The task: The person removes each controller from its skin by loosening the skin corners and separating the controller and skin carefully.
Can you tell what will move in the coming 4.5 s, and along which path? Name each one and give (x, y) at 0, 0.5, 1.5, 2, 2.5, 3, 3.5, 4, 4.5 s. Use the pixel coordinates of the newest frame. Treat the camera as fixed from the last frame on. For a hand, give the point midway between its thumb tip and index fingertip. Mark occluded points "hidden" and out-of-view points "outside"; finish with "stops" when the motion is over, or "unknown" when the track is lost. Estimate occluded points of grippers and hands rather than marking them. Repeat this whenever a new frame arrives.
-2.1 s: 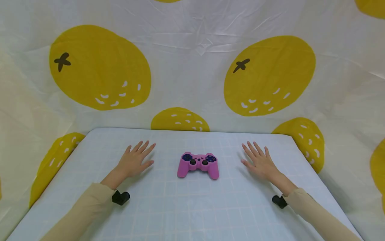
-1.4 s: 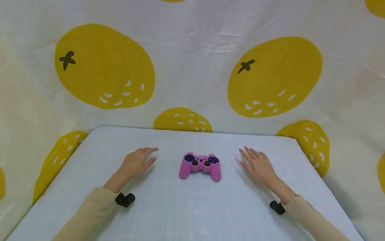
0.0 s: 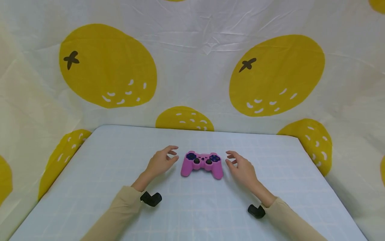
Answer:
left hand: (177, 154) (182, 154) (185, 155) (187, 159) (186, 158) stops
right hand: (226, 157) (225, 158) (219, 158) stops

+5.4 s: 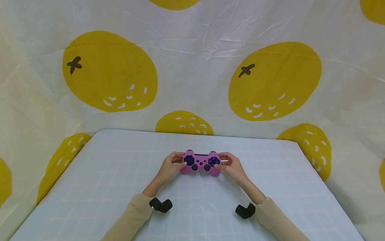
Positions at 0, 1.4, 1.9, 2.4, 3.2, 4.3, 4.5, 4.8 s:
right hand: (216, 161) (218, 161) (219, 158) (214, 158) (207, 161) stops

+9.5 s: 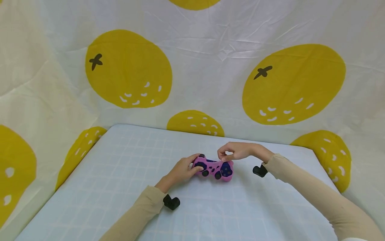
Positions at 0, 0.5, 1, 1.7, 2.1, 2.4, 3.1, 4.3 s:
right hand: (223, 162) (224, 163) (226, 166) (231, 168) (230, 171) (231, 172) (232, 177) (233, 182)

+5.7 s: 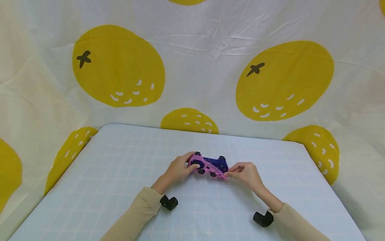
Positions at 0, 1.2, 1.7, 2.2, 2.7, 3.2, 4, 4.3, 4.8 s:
left hand: (197, 160) (197, 161) (197, 161) (196, 160) (194, 153) (204, 156) (208, 160) (209, 163) (205, 168)
right hand: (227, 176) (223, 158) (220, 159) (220, 161) (221, 163) stops

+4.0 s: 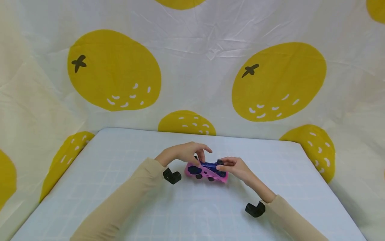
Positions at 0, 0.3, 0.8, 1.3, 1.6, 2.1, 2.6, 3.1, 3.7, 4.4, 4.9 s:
left hand: (205, 161) (206, 164) (202, 169) (202, 169) (201, 169) (200, 172) (201, 172) (201, 172) (202, 171) (200, 170) (198, 169)

